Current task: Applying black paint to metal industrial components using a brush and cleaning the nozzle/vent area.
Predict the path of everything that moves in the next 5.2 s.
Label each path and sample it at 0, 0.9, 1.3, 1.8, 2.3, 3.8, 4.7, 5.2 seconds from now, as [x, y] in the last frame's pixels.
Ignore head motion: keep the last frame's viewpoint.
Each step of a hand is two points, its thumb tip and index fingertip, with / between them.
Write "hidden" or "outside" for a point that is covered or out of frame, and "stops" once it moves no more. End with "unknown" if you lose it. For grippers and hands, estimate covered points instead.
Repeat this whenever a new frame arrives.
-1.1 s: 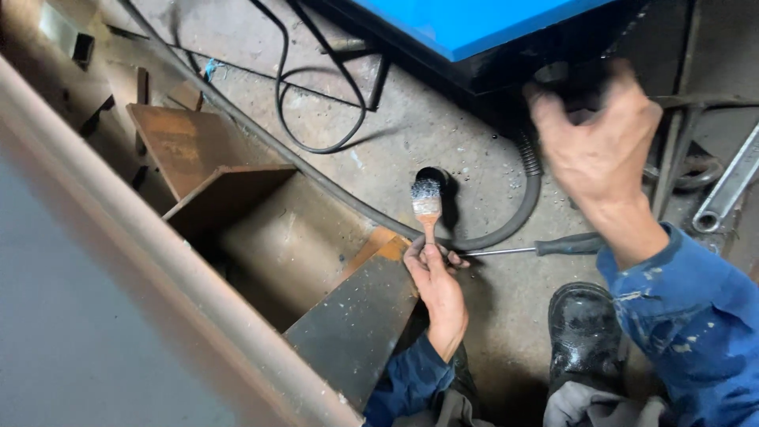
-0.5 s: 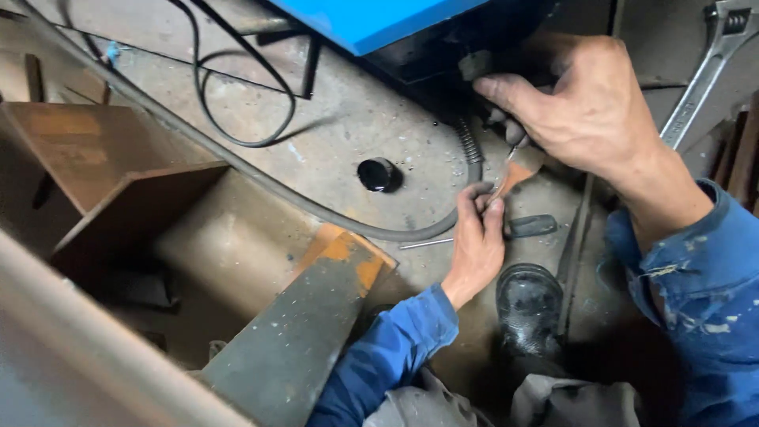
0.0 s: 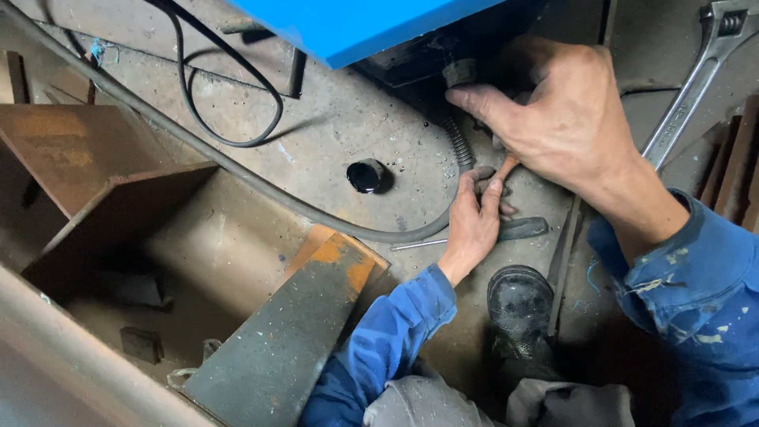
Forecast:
welding torch with grey hose: [454, 128] [438, 144] [449, 154] [461, 166] [459, 199] stops
dark hex bolt: [459, 71] [463, 65] [463, 55] [465, 64] [480, 80] [478, 79] [480, 77] [473, 80]
left hand: [496, 182]/[491, 172] [477, 231]/[458, 226] [478, 250]/[460, 242] [484, 250]/[459, 238] [423, 171]/[437, 184] [440, 356]/[430, 362] [439, 352]/[430, 362] [438, 350]/[426, 362]
right hand: [464, 102]/[495, 80] [453, 91]/[490, 64] [462, 84]/[484, 62] [461, 83]/[487, 82] [463, 93]/[502, 85] [508, 83]/[466, 91] [475, 88]/[477, 88] [473, 84]/[476, 84]

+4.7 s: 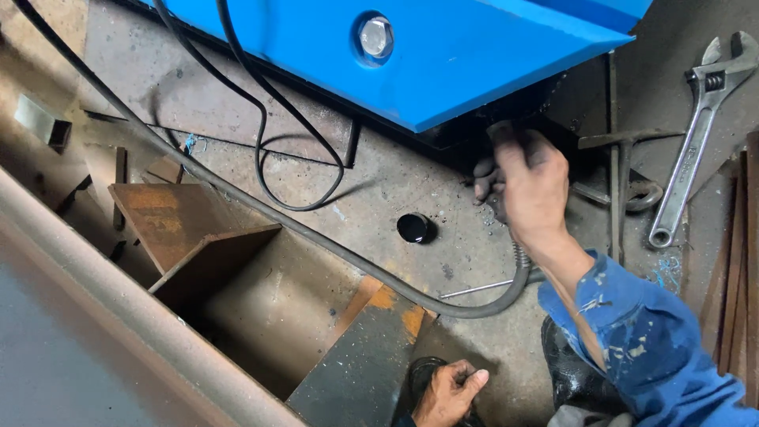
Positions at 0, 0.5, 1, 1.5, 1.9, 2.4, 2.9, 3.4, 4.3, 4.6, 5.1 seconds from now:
welding torch with grey hose: [500, 211] [500, 211] [500, 211] [500, 211] [500, 211] [500, 211] [500, 211] [501, 219] [606, 282] [656, 332] [628, 339]
left hand: [484, 375]/[475, 388] [482, 373]/[472, 388] [479, 374]/[472, 387] [479, 374]/[469, 387] [477, 373]/[467, 386] [478, 373]/[471, 386] [478, 367]/[469, 385] [475, 370]/[468, 388] [536, 397]/[532, 364] [529, 392]/[527, 371] [497, 393]/[489, 373]
right hand: [499, 136]/[499, 137] [498, 133]/[498, 134] [502, 141]/[515, 130] [496, 144]/[519, 138] [518, 145]/[498, 157] [493, 147]/[512, 142] [502, 158]/[498, 177] [486, 214]/[511, 185] [577, 331]/[609, 293] [611, 356]/[626, 342] [648, 203]/[692, 179]

